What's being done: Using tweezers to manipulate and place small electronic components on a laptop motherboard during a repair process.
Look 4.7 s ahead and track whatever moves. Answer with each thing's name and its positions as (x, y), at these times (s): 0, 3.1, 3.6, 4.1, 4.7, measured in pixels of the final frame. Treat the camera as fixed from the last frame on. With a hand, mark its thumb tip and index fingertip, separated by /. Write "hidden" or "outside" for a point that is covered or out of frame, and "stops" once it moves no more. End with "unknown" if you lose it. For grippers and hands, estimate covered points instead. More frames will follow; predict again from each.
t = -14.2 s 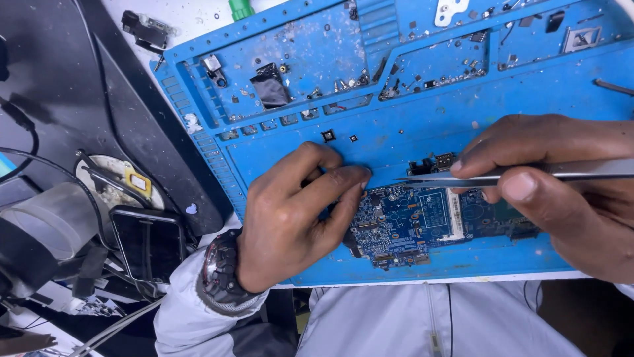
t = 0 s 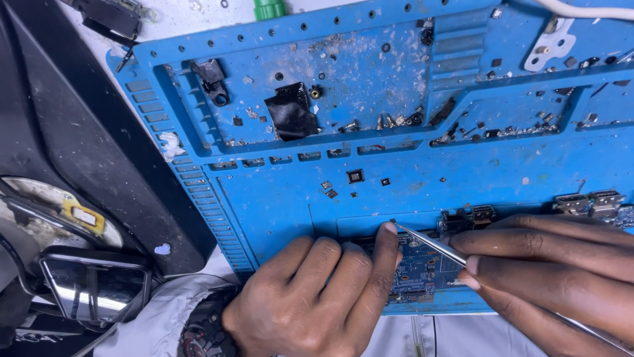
metal tweezers: hidden hidden (549, 302) outside outside
tiny black chip: (393, 221) (393, 223) (392, 237) hidden hidden
left hand: (389, 261)/(394, 229) (389, 262)/(391, 231) (399, 280)/(391, 248) (408, 293)/(396, 276) outside/(451, 353)

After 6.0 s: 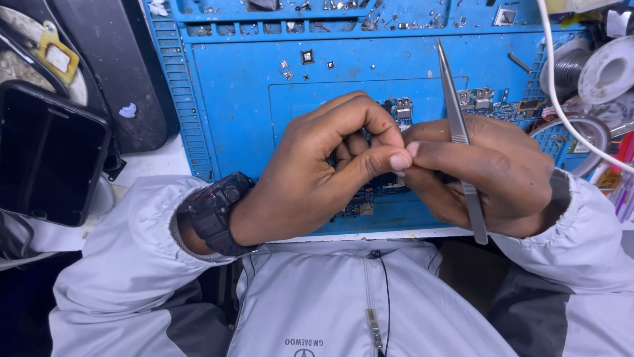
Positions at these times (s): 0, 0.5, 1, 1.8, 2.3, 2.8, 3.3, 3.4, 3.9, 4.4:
metal tweezers: (461, 141) (474, 133) (463, 137) (468, 127) (467, 127) (499, 91) (499, 103) (491, 106) (468, 132) (478, 92)
left hand: (405, 152)/(398, 154) (394, 147)/(408, 143) (386, 148)/(398, 153) (383, 154)/(396, 152) (384, 152)/(390, 154) (386, 155)/(392, 160) (382, 152)/(400, 157) (380, 153)/(399, 159) (392, 163)/(403, 164) (391, 164)/(406, 169)
right hand: (409, 157)/(416, 152) (419, 158)/(418, 144) (417, 162)/(409, 149) (424, 166)/(429, 158) (422, 178)/(430, 158) (466, 132)/(471, 119) (454, 156)/(470, 129) (446, 167)/(457, 137) (425, 185)/(437, 158) (455, 132)/(454, 114)

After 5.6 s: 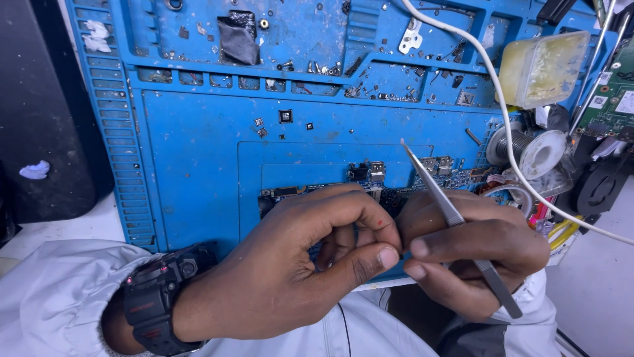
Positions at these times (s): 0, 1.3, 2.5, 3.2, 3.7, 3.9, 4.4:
metal tweezers: (459, 226) (451, 213) (493, 237) (439, 236) (436, 231) (434, 231) (469, 240)
left hand: (397, 250)/(392, 256) (388, 235)/(393, 239) (379, 223)/(383, 222) (378, 226)/(381, 226) (377, 228)/(376, 227) (376, 229)/(375, 230) (369, 217)/(368, 219)
right hand: (411, 265)/(422, 245) (420, 241)/(417, 225) (472, 242)/(451, 207) (398, 231)/(408, 221) (399, 233)/(403, 215) (396, 232)/(400, 213) (434, 233)/(433, 212)

